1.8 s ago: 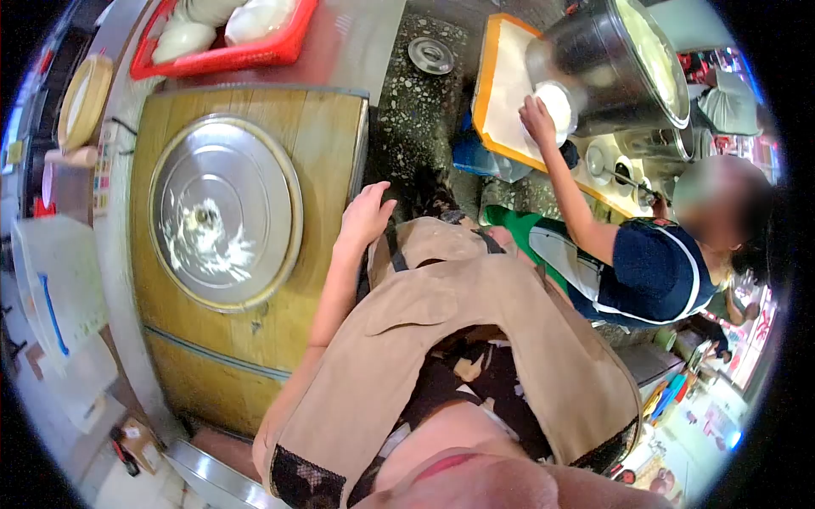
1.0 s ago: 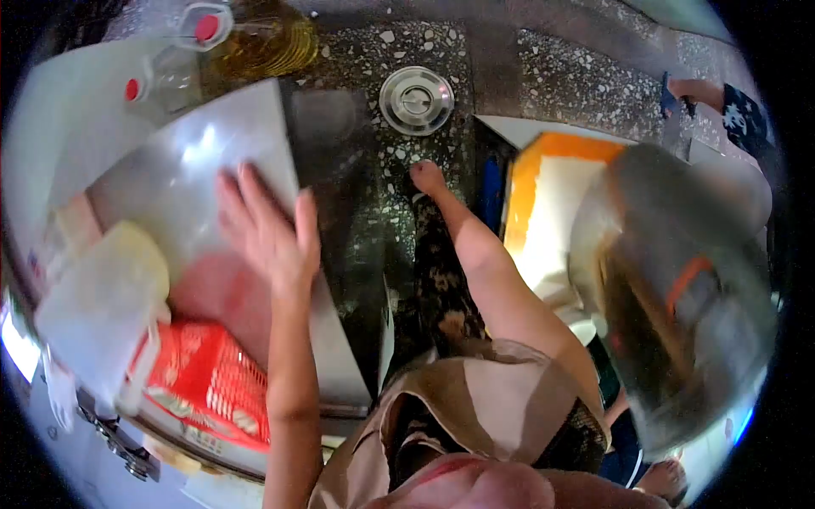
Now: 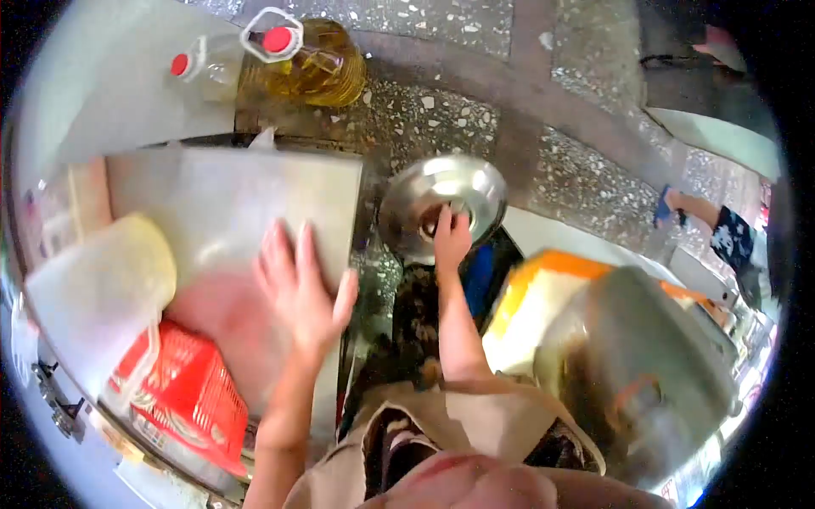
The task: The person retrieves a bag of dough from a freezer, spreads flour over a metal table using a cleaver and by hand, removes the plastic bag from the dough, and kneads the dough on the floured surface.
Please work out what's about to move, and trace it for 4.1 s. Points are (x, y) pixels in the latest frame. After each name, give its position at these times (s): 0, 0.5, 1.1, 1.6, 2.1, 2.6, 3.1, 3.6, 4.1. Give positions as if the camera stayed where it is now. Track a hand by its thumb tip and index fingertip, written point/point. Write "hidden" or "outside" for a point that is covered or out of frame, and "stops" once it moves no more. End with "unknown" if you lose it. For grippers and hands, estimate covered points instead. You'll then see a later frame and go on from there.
small steel pot lid: (442, 210) outside outside outside (265, 500) (209, 485) (184, 426) stops
large steel lid with yellowish rim: (251, 460) (251, 460) (251, 460) (251, 460) (251, 460) (251, 460) (253, 463) (250, 496) (167, 493)
left hand: (346, 280)/(302, 238) outside outside outside outside (303, 493)/(303, 488) (301, 488)/(300, 487) outside outside
right hand: (443, 216)/(448, 219) outside outside outside outside (210, 501)/(207, 498) (236, 483)/(234, 475) (250, 508)/(246, 501) outside

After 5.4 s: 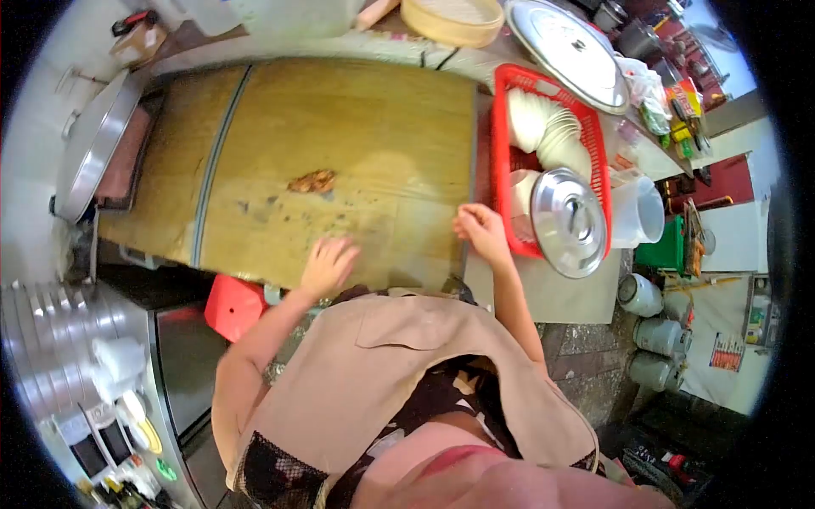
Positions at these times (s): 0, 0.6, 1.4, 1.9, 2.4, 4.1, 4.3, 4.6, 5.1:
cardboard-covered freezer lid: (344, 172) (346, 175) (361, 130) (386, 65) (386, 58) hidden hidden (455, 155) (329, 201)
plastic bag of dough: hidden hidden (267, 199) (267, 195) (269, 193) hidden hidden (449, 410) (428, 403)
left hand: (349, 265)/(357, 249) (307, 314)/(303, 309) unknown
right hand: (464, 212)/(460, 210) (438, 300)/(435, 292) unknown

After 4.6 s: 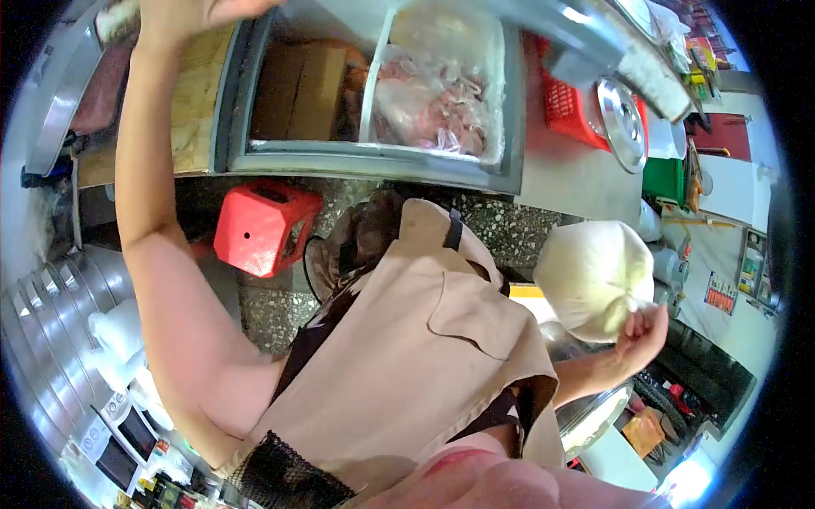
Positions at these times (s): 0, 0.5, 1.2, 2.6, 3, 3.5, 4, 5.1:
cardboard-covered freezer lid: (586, 32) (395, 76) stops
plastic bag of dough: (595, 280) (618, 256) (489, 97) (514, 100) (518, 94) (509, 97) (507, 103) (524, 105)
left hand: outside (292, 164)/(288, 142) (458, 125)/(460, 97) (471, 88)/(472, 87) (515, 76)/(516, 69) (534, 70)/(534, 65) (502, 58)/(496, 48) (530, 104)/(524, 92)
right hand: (667, 305)/(655, 322) (720, 312)/(706, 317) (526, 77)/(518, 82) (557, 84)/(559, 93) (545, 70)/(540, 64) (515, 104)/(510, 82) (515, 113)/(516, 106) (556, 86)/(547, 84)

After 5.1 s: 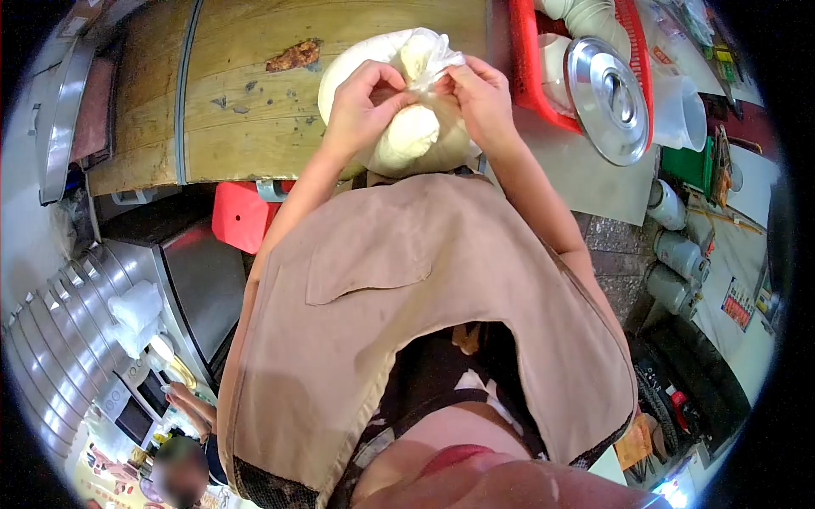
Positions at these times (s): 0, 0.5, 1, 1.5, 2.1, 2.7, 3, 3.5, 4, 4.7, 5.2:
plastic bag of dough: (401, 102) (407, 101) (410, 100) (407, 104) (445, 144) (622, 254) (650, 252) (681, 226) (702, 171) (715, 71) hidden
left hand: (412, 98)/(399, 86) (408, 99)/(398, 89) (346, 93)/(343, 79) (319, 91)/(332, 98) (414, 207)/(440, 203) (669, 262)/(660, 269) (693, 257)/(687, 261) (723, 252)/(720, 255) (752, 199)/(751, 202) unknown
right hand: (450, 67)/(439, 65) (458, 69)/(452, 53) (443, 91)/(444, 84) (439, 78)/(449, 60) (617, 184)/(603, 186) (692, 304)/(687, 312) (710, 313)/(706, 314) (721, 250)/(719, 252) (725, 198)/(727, 203) (737, 85)/(738, 90) unknown

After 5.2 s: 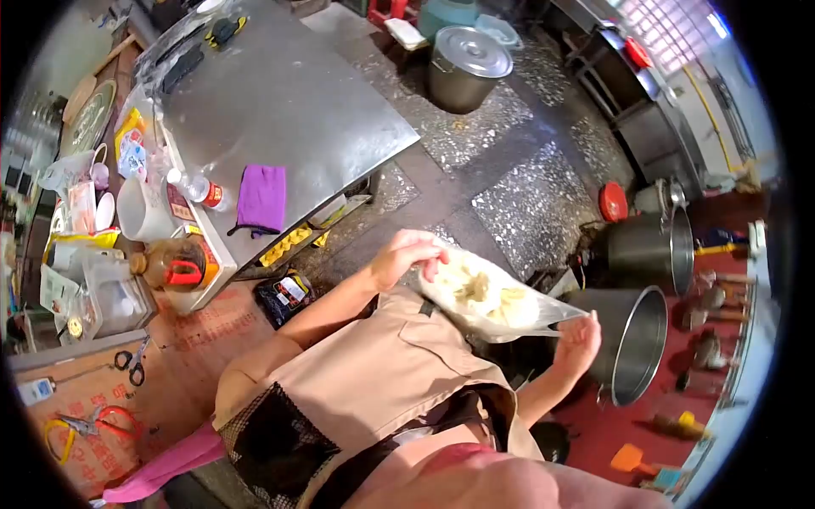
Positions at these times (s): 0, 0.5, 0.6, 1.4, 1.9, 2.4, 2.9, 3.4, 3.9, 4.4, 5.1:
plastic bag of dough: (481, 295) (471, 76) (383, 34) (273, 66) stops
dark cloth bundle with yellow trim: (206, 48) (206, 48) (206, 48) (206, 48) (201, 52) (191, 83) (208, 115) stops
white bowl: hidden hidden hidden (210, 3) (210, 3) (210, 3) (209, 16) outside outside outside outside
left hand: (435, 248)/(443, 260) (414, 29)/(427, 39) (359, 6)/(373, 14) outside (208, 28)/(198, 34) (184, 45)/(176, 52) (221, 8)/(220, 21) outside/(239, 1) outside outside outside
right hand: (596, 315)/(583, 335) (526, 18)/(524, 25) outside outside outside outside/(233, 3) (219, 7)/(220, 10) outside outside outside outside

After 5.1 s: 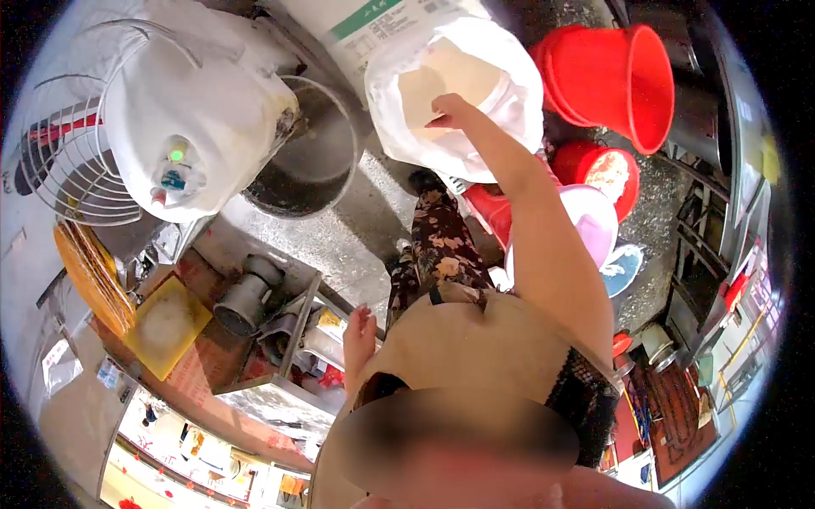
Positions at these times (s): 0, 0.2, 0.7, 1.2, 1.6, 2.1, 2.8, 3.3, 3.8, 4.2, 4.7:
white bowl: (424, 101) (426, 97) (439, 99) (433, 228) (285, 324) (278, 421) (309, 438) stops
black-handled cleaver: (284, 423) (284, 423) (284, 423) (284, 423) (284, 423) (284, 423) (346, 459) (353, 470) (352, 471) (350, 457) (343, 450)
left hand: (372, 320)/(365, 308) (360, 315)/(352, 301) (363, 331)/(356, 319) (359, 398)/(351, 389) (386, 431)/(382, 428) (303, 436)/(304, 437) (360, 459)/(362, 459) (374, 471)/(374, 470) (370, 472)/(371, 471) (362, 457)/(364, 457) (355, 446)/(358, 451)
right hand: (430, 112)/(428, 109) (440, 107)/(439, 101) (457, 120)/(458, 109) (466, 239)/(463, 211) (319, 312)/(311, 292) (289, 421)/(285, 413) (321, 443)/(322, 438) (352, 474)/(353, 472) (352, 472)/(353, 471) (325, 446)/(326, 445) (275, 418)/(270, 417)

